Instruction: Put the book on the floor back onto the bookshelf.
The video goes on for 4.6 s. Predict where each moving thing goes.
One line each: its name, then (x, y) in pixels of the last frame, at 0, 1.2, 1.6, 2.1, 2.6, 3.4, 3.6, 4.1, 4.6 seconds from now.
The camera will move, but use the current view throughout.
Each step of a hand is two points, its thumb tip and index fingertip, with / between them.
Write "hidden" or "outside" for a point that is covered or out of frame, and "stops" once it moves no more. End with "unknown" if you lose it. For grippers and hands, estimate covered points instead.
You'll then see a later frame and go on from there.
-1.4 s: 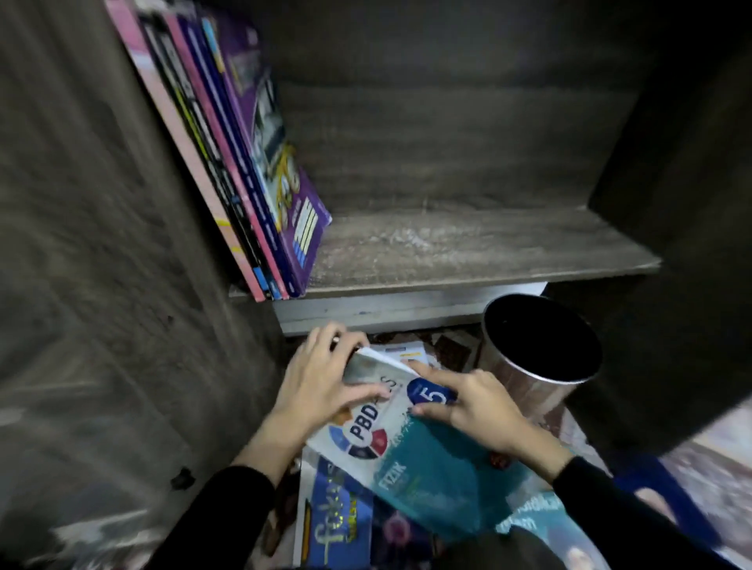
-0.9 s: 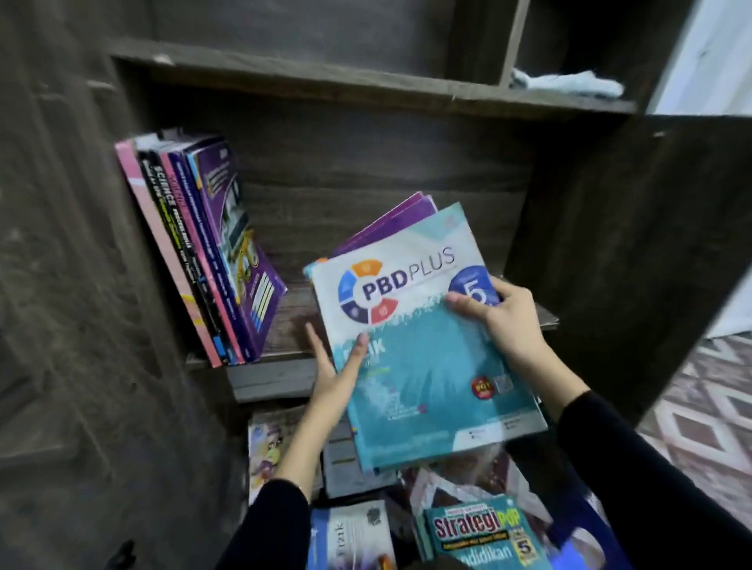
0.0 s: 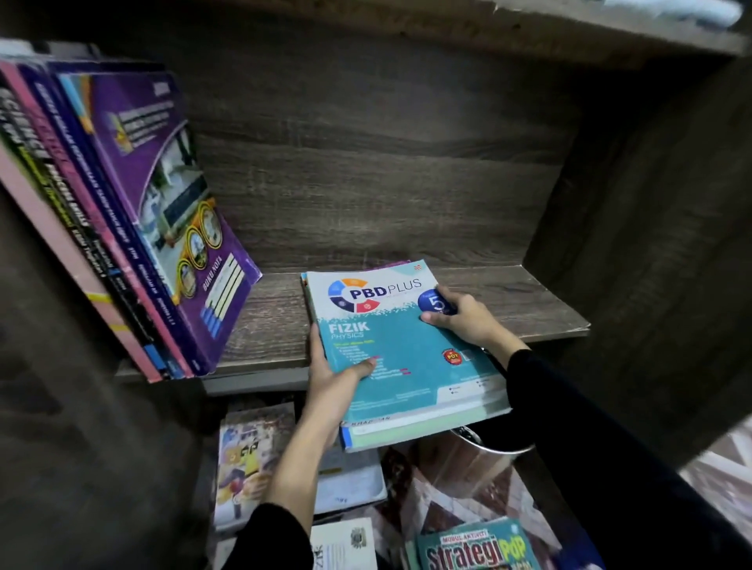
purple and light blue notebook: hidden (430, 263) (455, 309) (438, 344) (415, 327) (434, 332) (433, 340) (398, 290) (274, 146)
left hand: (375, 365)/(327, 321) (390, 311)/(460, 321) (401, 311)/(336, 324) (412, 347)/(354, 324) (388, 350)/(354, 320) (395, 349)/(373, 314) (389, 360)/(376, 322) (347, 340)/(320, 292) (199, 159)/(125, 103)
right hand: (421, 317)/(435, 289) (501, 262)/(574, 199) (537, 316)/(586, 296) (508, 390)/(554, 401) (434, 370)/(495, 387) (471, 351)/(502, 329) (481, 367)/(491, 341) (458, 340)/(469, 279) (318, 294)/(346, 205)

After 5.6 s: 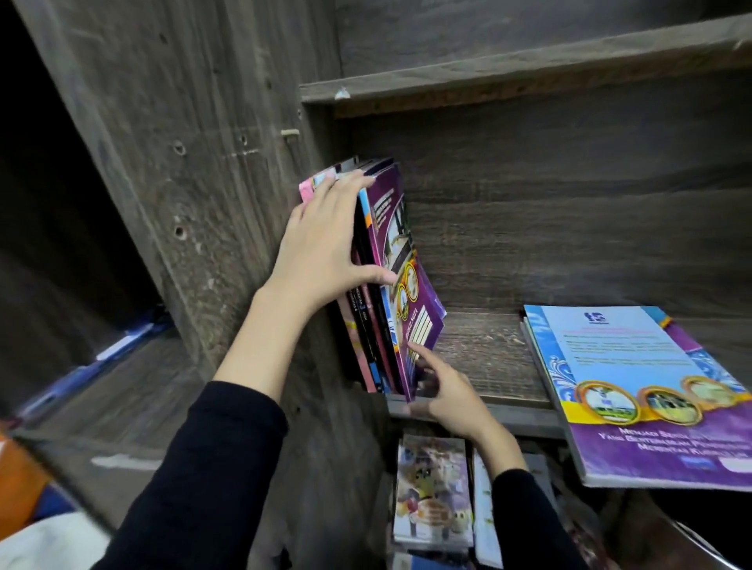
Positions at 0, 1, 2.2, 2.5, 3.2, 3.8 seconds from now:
purple and light blue notebook: (629, 385) (629, 385) (629, 385) (630, 386) (625, 405) (597, 305)
left hand: (401, 279)/(370, 174) (393, 264)/(358, 176) (578, 426)/(556, 430) (605, 434)/(565, 413) (577, 424)/(568, 387) (524, 367)/(498, 317)
right hand: (401, 413)/(405, 342) (405, 384)/(418, 355) (727, 447)/outside (707, 452)/outside (702, 452)/(723, 399) (678, 367)/outside

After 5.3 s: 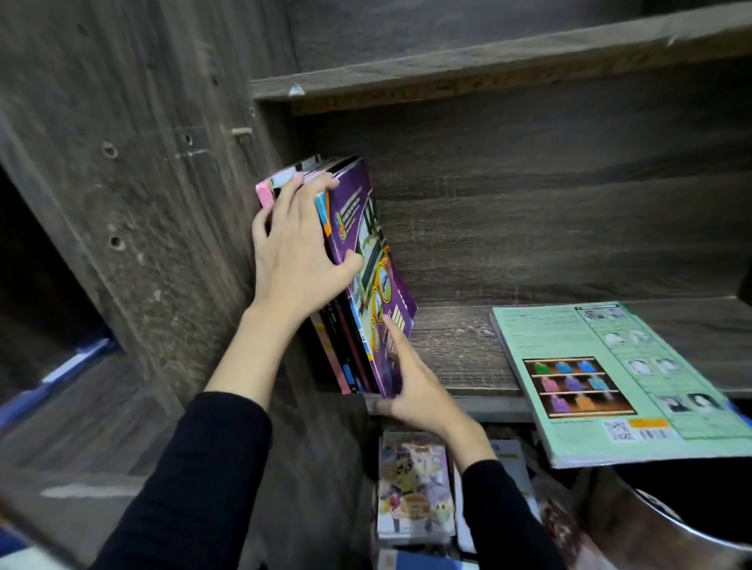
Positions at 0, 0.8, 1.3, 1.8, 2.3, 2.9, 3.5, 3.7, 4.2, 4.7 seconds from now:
light green book: (611, 376) (611, 376) (611, 376) (611, 376) (593, 376) (600, 396) (595, 366) (585, 325) (468, 249) (383, 261)
left hand: (358, 249)/(332, 180) (355, 235)/(330, 169) (383, 310)/(374, 269) (495, 405)/(484, 386) (558, 401)/(524, 391) (536, 397)/(528, 391) (529, 377)/(525, 343) (510, 357)/(501, 318) (413, 271)/(396, 239) (364, 203)/(349, 123)
right hand: (367, 400)/(379, 315) (382, 372)/(395, 350) (412, 386)/(423, 380) (599, 397)/(609, 398) (670, 409)/(710, 395) (653, 450)/(668, 400) (652, 413)/(687, 341) (645, 380)/(696, 297) (493, 327)/(537, 236) (388, 357)/(379, 303)

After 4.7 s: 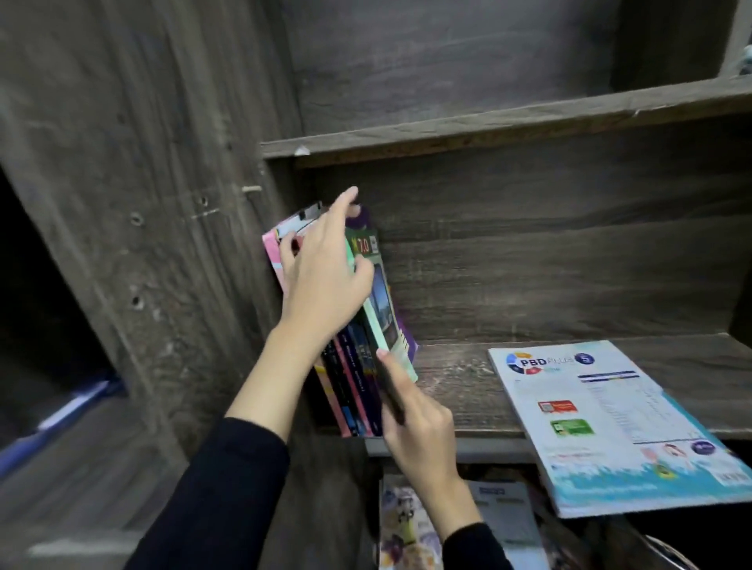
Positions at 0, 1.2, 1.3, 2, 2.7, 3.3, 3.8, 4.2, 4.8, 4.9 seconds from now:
teal and white PBD Plus Fizik book: (605, 417) (605, 417) (605, 417) (605, 417) (605, 417) (593, 438) (590, 442) (576, 392) (443, 312) (430, 320)
light green book: (382, 306) (384, 317) stops
left hand: (363, 252)/(350, 181) (362, 294)/(346, 249) (365, 296)/(346, 246) (365, 371)/(357, 339) (519, 450)/(509, 439) (533, 425)/(503, 424) (540, 452)/(523, 410) (515, 406)/(500, 361) (462, 244)/(380, 189) (462, 247)/(377, 173)
right hand: (388, 399)/(378, 347) (379, 427)/(391, 372) (379, 426)/(395, 382) (416, 433)/(421, 420) (698, 454)/(698, 443) (676, 457)/(696, 446) (650, 479)/(667, 425) (638, 422)/(662, 352) (469, 374)/(486, 321) (447, 382)/(460, 338)

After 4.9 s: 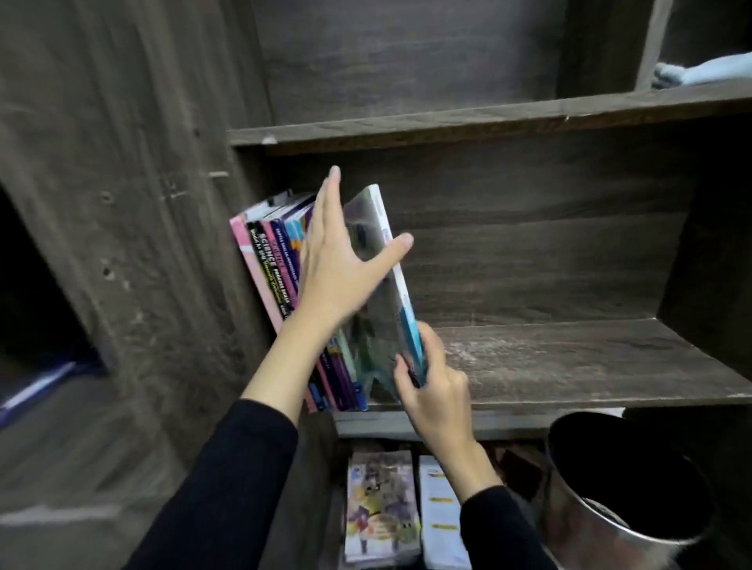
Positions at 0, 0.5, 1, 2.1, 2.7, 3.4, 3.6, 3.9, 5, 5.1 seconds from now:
teal and white PBD Plus Fizik book: (385, 300) (349, 297) (354, 314) (348, 302) stops
blue and white Fokus Sukses book: outside outside outside outside outside outside outside outside (481, 536) (493, 510)
left hand: (411, 232)/(338, 163) (344, 287)/(320, 228) (356, 339)/(321, 235) (342, 328)/(314, 256) (369, 508)/(364, 486) outside outside outside (457, 448)/(446, 404) (481, 416)/(460, 357)
right hand: (400, 355)/(412, 316) (351, 380)/(354, 341) (368, 427)/(359, 354) (374, 403)/(384, 398) (425, 532)/(429, 515) outside/(408, 558) outside/(405, 566) outside/(407, 566) (486, 510)/(489, 456) (502, 479)/(509, 426)

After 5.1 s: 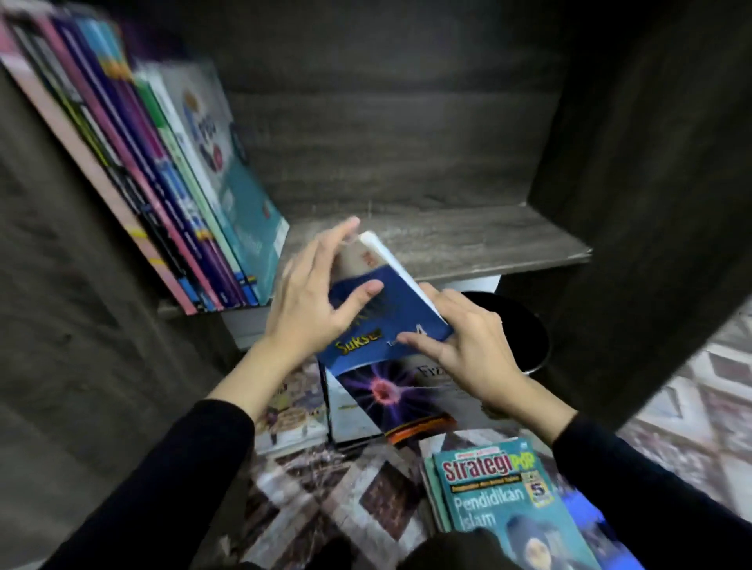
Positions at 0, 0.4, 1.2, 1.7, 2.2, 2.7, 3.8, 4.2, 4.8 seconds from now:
blue and white Fokus Sukses book: (388, 353) (441, 225) (412, 253) (403, 251) (419, 161) hidden hidden (368, 222) (368, 222)
blue and white Fokus Sukses book: (349, 421) hidden hidden hidden (407, 185) (454, 202) (434, 246) (432, 249) (420, 276)
left hand: (377, 276)/(355, 219) (398, 260)/(349, 243) (383, 262)/(345, 247) (388, 261)/(347, 246) (363, 193)/(382, 196) (384, 232)/(362, 226) (412, 276)/(392, 255) (402, 271)/(393, 260) (382, 287)/(369, 263)
right hand: (398, 332)/(404, 288) (460, 211)/(471, 202) (427, 233)/(438, 213) (414, 259)/(414, 227) (435, 212)/(457, 148) (499, 203)/(571, 192) (465, 257)/(538, 248) (450, 263)/(511, 244) (447, 293)/(465, 256)

